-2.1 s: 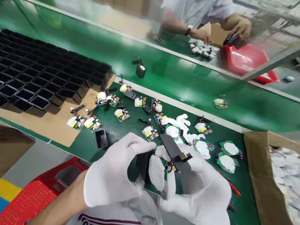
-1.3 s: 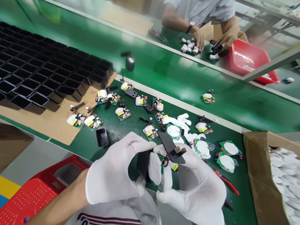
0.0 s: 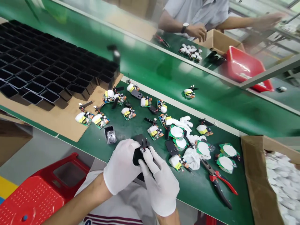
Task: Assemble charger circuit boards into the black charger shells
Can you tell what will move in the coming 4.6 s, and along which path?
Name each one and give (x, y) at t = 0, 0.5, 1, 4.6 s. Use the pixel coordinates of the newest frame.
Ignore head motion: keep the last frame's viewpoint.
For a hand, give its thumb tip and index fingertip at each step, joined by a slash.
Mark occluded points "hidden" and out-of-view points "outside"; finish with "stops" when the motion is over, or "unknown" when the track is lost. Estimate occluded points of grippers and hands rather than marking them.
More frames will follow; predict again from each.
black charger shell: (140, 156) (136, 155) (135, 154) (180, 213)
charger circuit board with plug cover: (147, 154) (141, 154) (140, 154) hidden
left hand: (139, 154)/(143, 151) (116, 166)/(122, 155) (137, 153)/(139, 143) (140, 157)/(141, 146)
right hand: (147, 158)/(144, 148) (145, 157)/(142, 148) (145, 158)/(146, 149) (151, 158)/(159, 141)

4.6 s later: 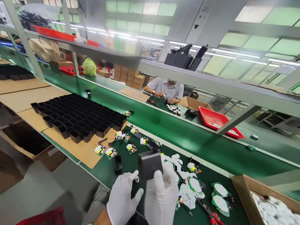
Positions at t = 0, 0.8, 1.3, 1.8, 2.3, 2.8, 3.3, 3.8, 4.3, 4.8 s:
black charger shell: (150, 166) (134, 165) (134, 160) (146, 160) (146, 157) (151, 135) (122, 116) stops
charger circuit board with plug cover: hidden (136, 162) (136, 158) (143, 148) (148, 140) (153, 133) (122, 115) stops
charger circuit board with plug cover: (131, 149) (131, 149) (131, 149) (131, 149) (131, 149) (131, 149) (131, 149) (132, 149) (122, 162) (121, 165)
left hand: (137, 186)/(138, 175) (127, 186)/(127, 172) (133, 185)/(132, 173) (133, 187)/(131, 175) (134, 185)/(131, 174) (131, 190)/(133, 184) (120, 171)/(120, 152) (121, 176)/(119, 151) (118, 169)/(121, 151) (119, 170)/(121, 150)
right hand: (145, 172)/(149, 162) (142, 176)/(142, 170) (144, 177)/(145, 173) (145, 180)/(152, 173) (149, 178)/(152, 171) (158, 144)/(163, 142) (142, 135)/(146, 137) (127, 143)/(129, 144) (118, 167)/(124, 155) (117, 172)/(120, 159)

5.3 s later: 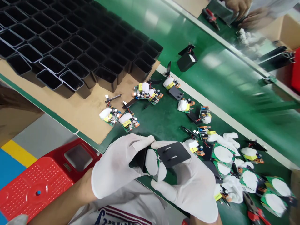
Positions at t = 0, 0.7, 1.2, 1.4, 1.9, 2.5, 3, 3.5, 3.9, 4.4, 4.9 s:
black charger shell: (140, 159) (142, 155) (147, 163) (156, 174) (183, 194) (197, 199) (191, 183) (174, 171) (165, 164) (163, 165) (159, 165)
charger circuit board with plug cover: (154, 164) (150, 156) (156, 168) (168, 179) (198, 206) hidden hidden (179, 179) (170, 174) (169, 176) (164, 175)
left hand: (148, 162)/(157, 139) (151, 159)/(152, 139) (150, 160)/(159, 144) (158, 171)/(174, 156) (180, 187)/(204, 182) outside/(226, 206) outside/(202, 196) (156, 187)/(155, 150) (148, 184)/(153, 150) (145, 181)/(152, 150) (144, 178)/(152, 150)
right hand: (149, 179)/(158, 161) (145, 166)/(155, 153) (152, 172)/(156, 165) (161, 178)/(175, 172) (187, 199)/(196, 199) (204, 193)/(182, 173) (201, 194)/(207, 183) (174, 179)/(173, 172) (168, 179)/(163, 171) (168, 181)/(162, 171) (162, 178)/(156, 169)

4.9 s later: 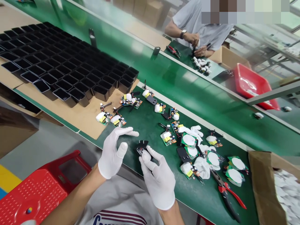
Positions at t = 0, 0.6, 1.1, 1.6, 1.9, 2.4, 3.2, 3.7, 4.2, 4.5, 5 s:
black charger shell: (142, 149) (147, 147) (171, 150) (160, 148) (107, 140) (75, 128) (79, 127) (81, 130) (78, 130) (77, 122) (77, 120)
charger circuit board with plug cover: (145, 154) (150, 151) (138, 147) (124, 143) (115, 140) (81, 126) (84, 122) (86, 126) (79, 127) (82, 117) hidden
left hand: (127, 142)/(133, 130) (127, 141)/(136, 130) (132, 142)/(137, 132) (143, 160)/(139, 135) (117, 141)/(106, 124) (90, 133)/(72, 115) (84, 128)/(76, 116) (88, 131)/(76, 118) (92, 134)/(75, 118) (89, 122)/(77, 112) (87, 118)/(76, 111)
right hand: (144, 156)/(141, 152) (147, 153)/(145, 149) (171, 152)/(162, 138) (159, 150)/(157, 140) (116, 138)/(119, 132) (82, 116)/(80, 109) (91, 130)/(79, 120) (91, 133)/(80, 119) (80, 119)/(70, 112) (83, 118)/(76, 114) (81, 117)/(78, 114)

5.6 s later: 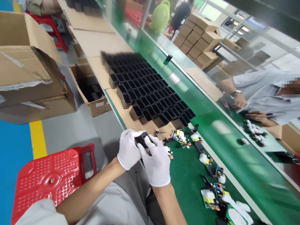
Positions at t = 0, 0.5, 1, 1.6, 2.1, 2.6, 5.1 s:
black charger shell: (142, 140) (141, 136) (141, 138) (140, 140) (137, 127) (159, 135) (244, 124)
left hand: (144, 140)/(143, 133) (104, 151)/(102, 145) (99, 161)/(98, 159) (118, 148)/(118, 143) (88, 169)/(87, 171) (88, 171)/(86, 172) unknown
right hand: (143, 142)/(143, 135) (142, 135)/(142, 132) unknown

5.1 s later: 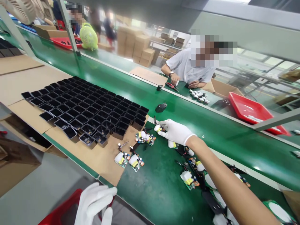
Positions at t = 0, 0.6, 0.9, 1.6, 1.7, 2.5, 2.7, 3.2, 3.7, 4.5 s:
black charger shell: (138, 124) (138, 124) (138, 124) (172, 184) (171, 194) outside outside outside outside outside
charger circuit board with plug cover: (158, 128) (159, 125) (159, 128) (241, 189) (241, 210) outside outside outside outside outside
right hand: (159, 134)/(160, 128) (154, 131)/(157, 126) (154, 131)/(160, 127) (244, 184)/(224, 165) (255, 218)/(232, 195) outside outside outside outside outside/(193, 218)

